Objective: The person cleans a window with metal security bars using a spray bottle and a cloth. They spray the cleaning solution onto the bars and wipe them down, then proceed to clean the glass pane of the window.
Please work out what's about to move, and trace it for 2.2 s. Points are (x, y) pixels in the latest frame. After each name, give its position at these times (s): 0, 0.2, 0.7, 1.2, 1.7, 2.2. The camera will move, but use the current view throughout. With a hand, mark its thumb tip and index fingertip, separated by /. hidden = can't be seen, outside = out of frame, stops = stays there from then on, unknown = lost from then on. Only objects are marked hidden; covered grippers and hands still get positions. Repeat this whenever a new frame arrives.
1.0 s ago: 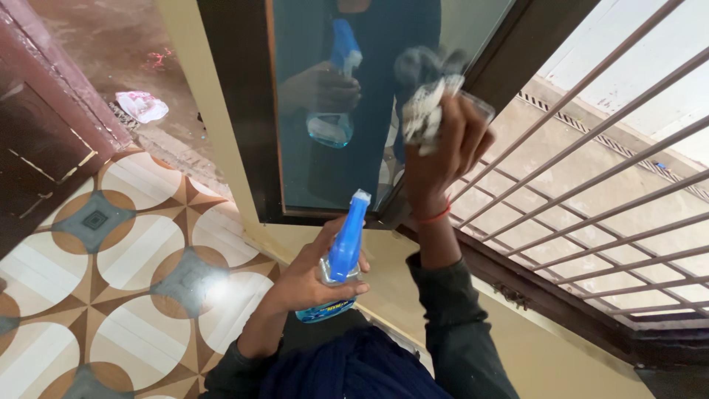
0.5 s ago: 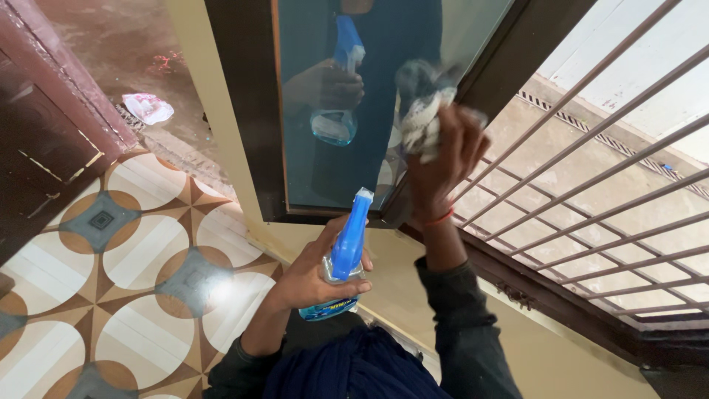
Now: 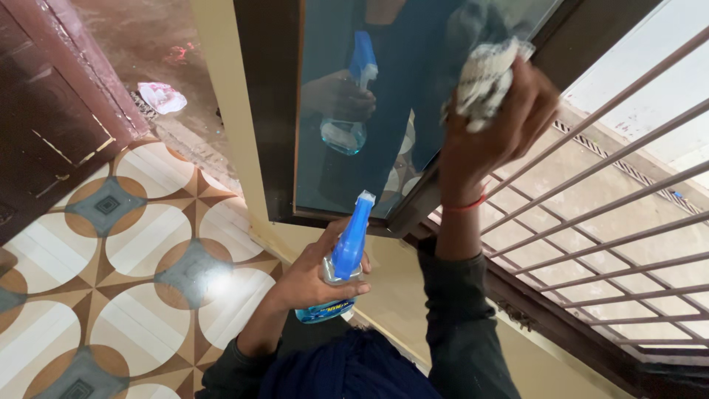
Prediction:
white patterned cloth: (485, 84) (438, 141) (472, 103) (402, 157) (483, 59) (410, 144)
right hand: (461, 76)/(510, 63) (421, 136)/(455, 126) (454, 95)/(490, 83) (391, 156)/(419, 141) (460, 59)/(507, 40) (397, 134)/(428, 126)

